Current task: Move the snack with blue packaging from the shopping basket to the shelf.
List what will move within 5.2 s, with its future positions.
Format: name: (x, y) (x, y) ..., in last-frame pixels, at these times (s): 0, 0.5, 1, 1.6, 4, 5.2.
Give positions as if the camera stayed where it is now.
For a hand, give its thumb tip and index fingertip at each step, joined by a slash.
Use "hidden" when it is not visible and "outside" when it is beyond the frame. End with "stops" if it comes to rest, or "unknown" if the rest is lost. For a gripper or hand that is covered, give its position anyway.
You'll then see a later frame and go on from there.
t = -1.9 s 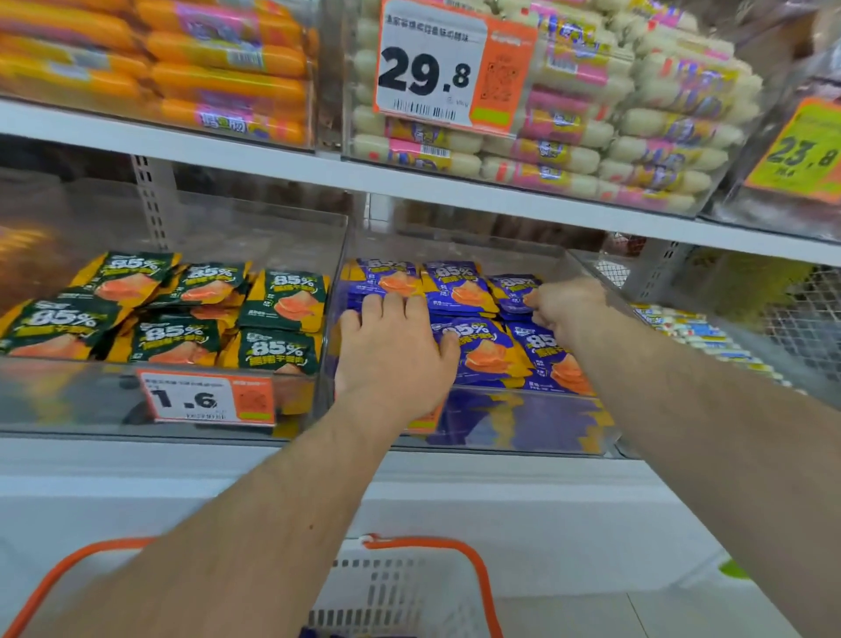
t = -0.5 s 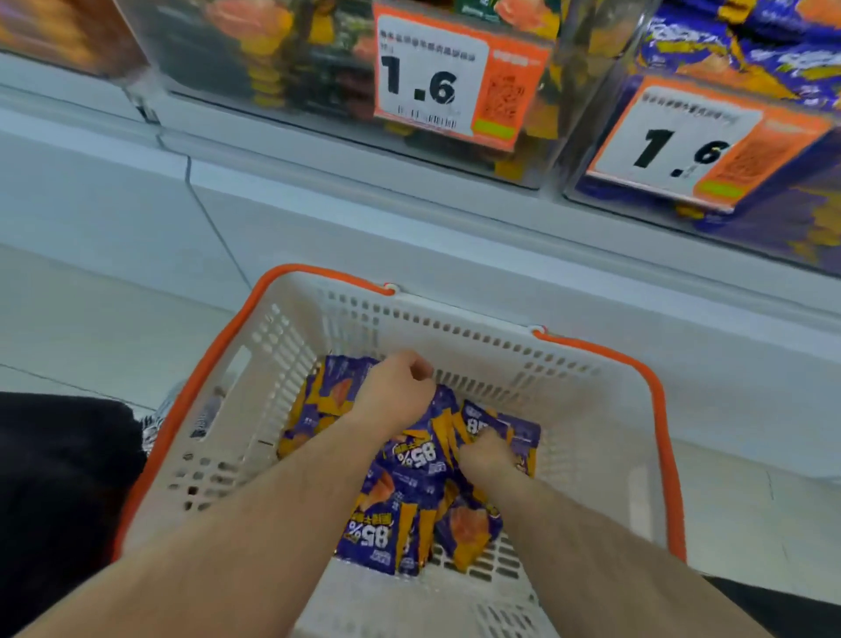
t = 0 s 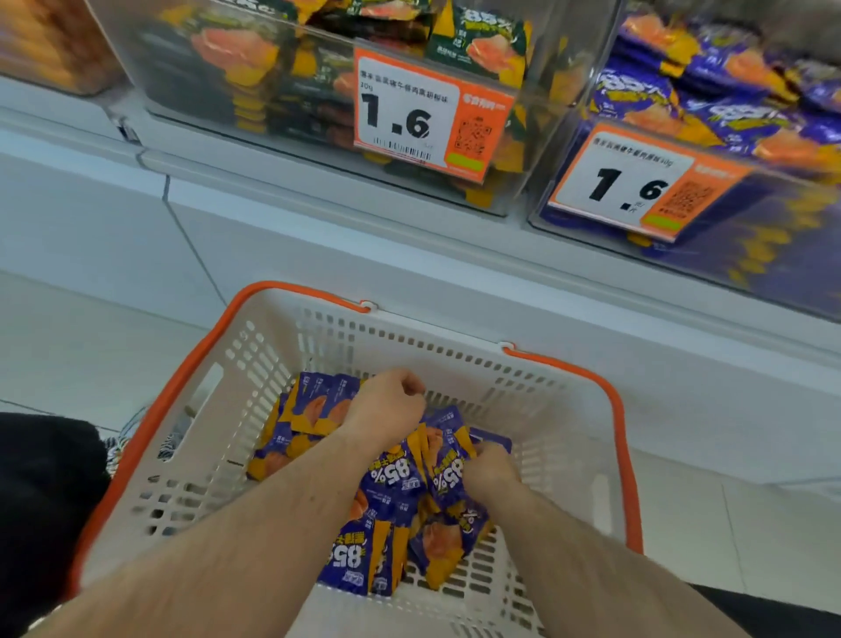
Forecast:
blue snack packet: (444, 458) (515, 431) (636, 198) (732, 47) (651, 92) (651, 92)
blue snack packet: hidden hidden hidden hidden (485, 440) (806, 114)
left hand: (413, 392)/(424, 386) (500, 400)/(495, 366) (568, 249)/(591, 232) (571, 184)/(585, 46) (444, 422)/(427, 394) (615, 234)/(695, 79)
right hand: (471, 466)/(465, 461) (571, 398)/(525, 371) (680, 242)/(745, 225) (781, 41)/(794, 40) (491, 452)/(496, 440) outside/(833, 112)

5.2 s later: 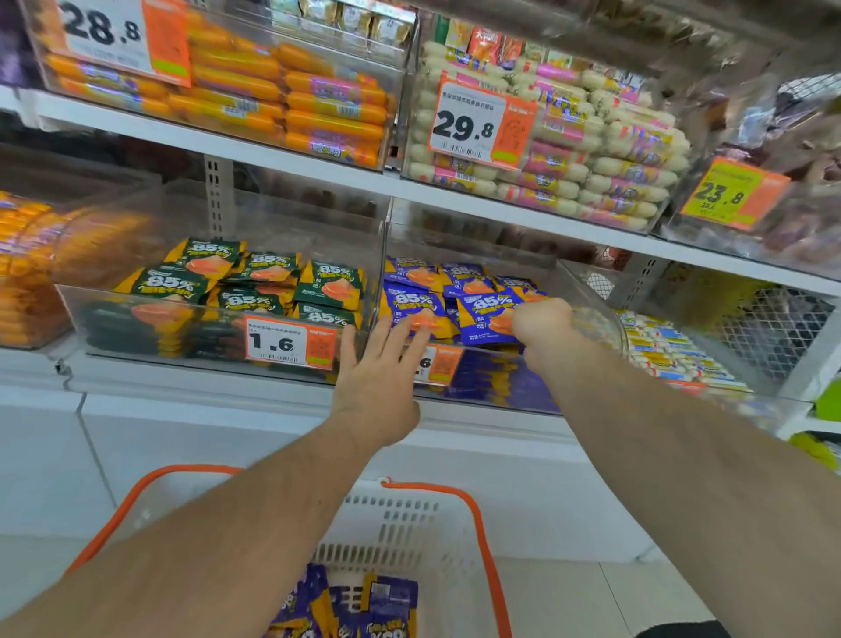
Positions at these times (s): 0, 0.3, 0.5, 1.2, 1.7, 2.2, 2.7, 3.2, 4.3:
blue snack packet: hidden hidden hidden (381, 632) (380, 623) (382, 621) (396, 557) (441, 428) (553, 332)
left hand: (412, 389)/(422, 314) (416, 387)/(423, 316) (417, 388)/(423, 316) (355, 524)/(367, 492) (332, 576)/(342, 562) (330, 583)/(339, 573) (375, 555)/(369, 523) (415, 455)/(426, 439) (454, 389)/(465, 319)
right hand: (499, 316)/(502, 315) (488, 329)/(500, 321) (495, 324)/(508, 333) (426, 464)/(414, 464) outside/(391, 623) outside/(374, 628) (414, 507)/(393, 494) (492, 418)/(505, 408) (564, 327)/(570, 334)

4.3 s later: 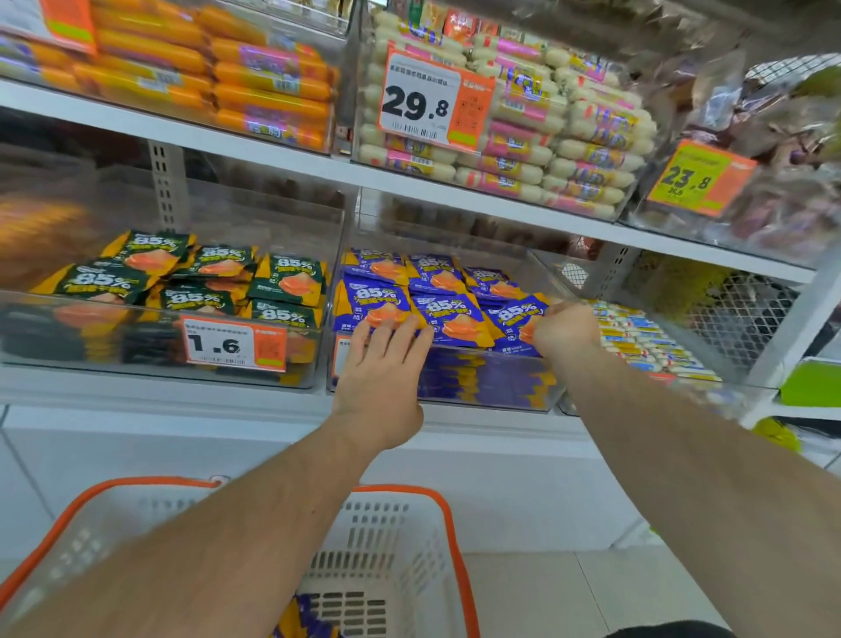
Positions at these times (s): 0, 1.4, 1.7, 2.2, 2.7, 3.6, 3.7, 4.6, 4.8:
blue snack packet: hidden outside outside (372, 632) (353, 462) (390, 256) (381, 257) (381, 262) (370, 260)
left hand: (417, 388)/(427, 313) (291, 583)/(302, 567) (292, 595)/(303, 581) (310, 598)/(309, 577) (318, 471)/(322, 456) (341, 282)/(335, 244) (339, 283)/(332, 247) (338, 280)/(331, 242) (335, 274)/(332, 245)
right hand: (533, 319)/(539, 326) outside outside (390, 584)/(383, 589) (387, 428)/(402, 404) (410, 257)/(406, 250) (404, 258)/(396, 258) (380, 264)/(394, 246) (381, 256)/(375, 252)

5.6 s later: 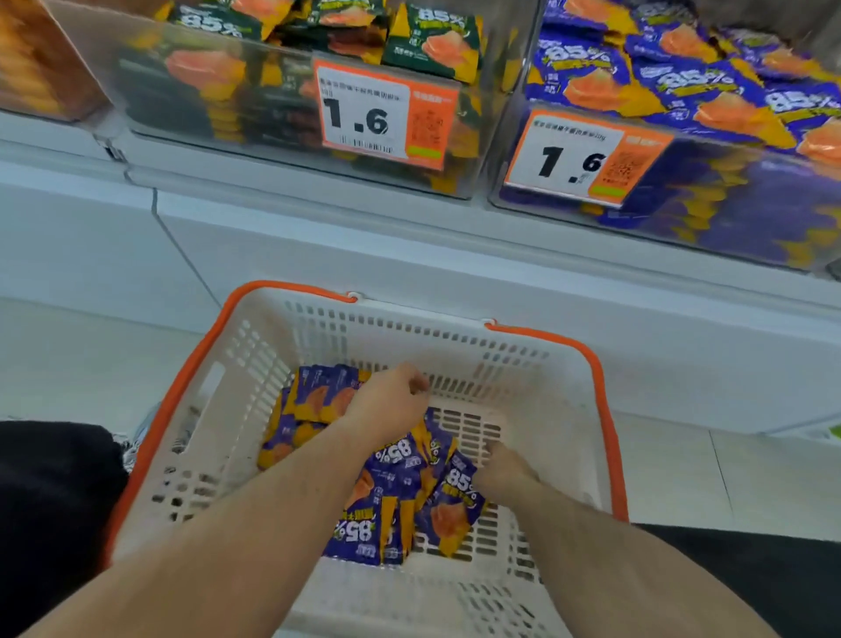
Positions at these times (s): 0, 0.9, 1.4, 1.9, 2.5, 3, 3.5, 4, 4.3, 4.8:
blue snack packet: (453, 502) (439, 500) (455, 501) (496, 389) (598, 175) outside (667, 21) (658, 32) (667, 7) (681, 23)
left hand: (421, 387)/(428, 380) (414, 407)/(423, 400) (415, 406)/(425, 401) (487, 384)/(471, 349) (578, 192)/(585, 144) (604, 17)/outside (594, 27)/outside (596, 24)/outside (593, 36)/outside (451, 253)/(461, 216)
right hand: (480, 475)/(485, 462) (426, 508)/(470, 481) (478, 491)/(481, 488) (510, 376)/(501, 347) (611, 227)/(664, 180) (801, 8)/outside (668, 37)/(707, 28) (642, 46)/(700, 16) outside (496, 240)/(488, 247)

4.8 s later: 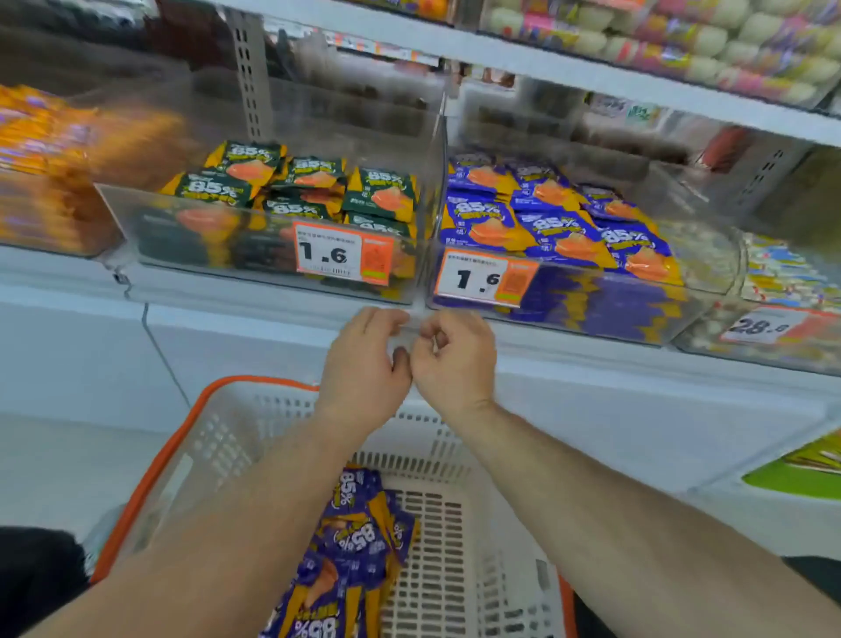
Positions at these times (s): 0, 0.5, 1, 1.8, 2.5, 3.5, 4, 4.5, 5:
blue snack packet: (398, 526) (396, 521) (397, 532) (438, 459) (564, 243) (597, 194) (592, 191) (606, 203) (606, 203)
left hand: (398, 347)/(404, 319) (359, 465)/(363, 451) (357, 480)/(366, 465) (433, 448)/(436, 441) (554, 263)/(551, 239) (518, 203)/(483, 187) (521, 202)/(489, 182) (453, 317)/(454, 305) (358, 459)/(364, 449)
right hand: (430, 336)/(425, 341) (403, 514)/(415, 529) (416, 540)/(416, 537) (463, 417)/(461, 411) (511, 311)/(575, 275) (575, 194)/(610, 217) (583, 185)/(602, 206) (469, 265)/(465, 273) (411, 511)/(414, 513)

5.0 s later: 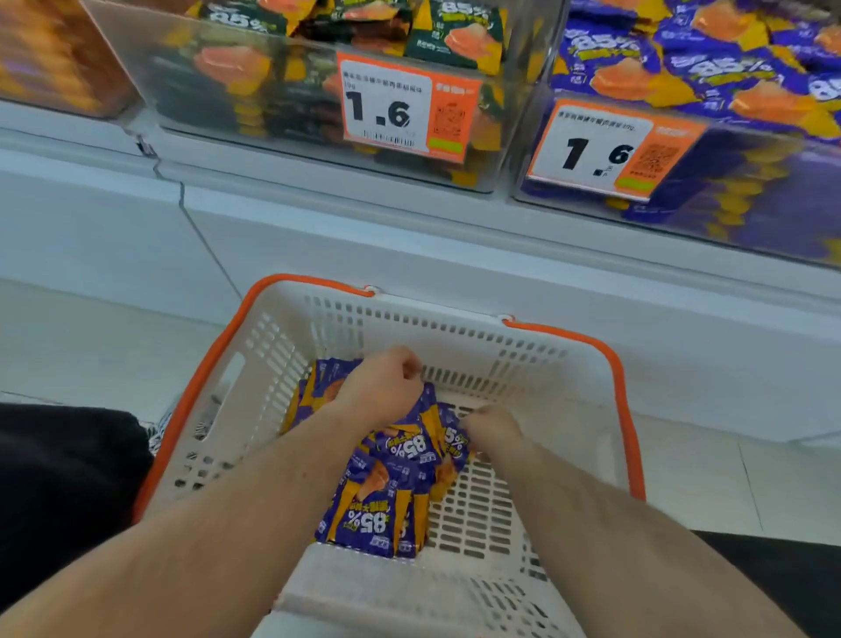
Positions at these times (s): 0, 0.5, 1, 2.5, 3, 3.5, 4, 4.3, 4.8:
blue snack packet: (447, 447) (449, 438) (466, 444) (626, 27) (604, 63) (622, 70) stops
blue snack packet: hidden hidden hidden hidden hidden (412, 404) (401, 398) (401, 400) (463, 417)
left hand: (413, 372)/(420, 362) (411, 386)/(417, 380) (420, 386)/(428, 380) (520, 183)/(521, 62) (531, 163)/(527, 20) (394, 397)/(394, 403) (385, 396)/(393, 391) (382, 405)/(391, 401) (416, 387)/(418, 361)
right hand: (465, 427)/(469, 429) (450, 450)/(455, 449) (485, 449)/(488, 442) (675, 24)/(658, 22) (636, 52)/(624, 63) (459, 350)/(448, 345) (424, 433)/(429, 429) (427, 435)/(422, 441) (495, 406)/(486, 412)

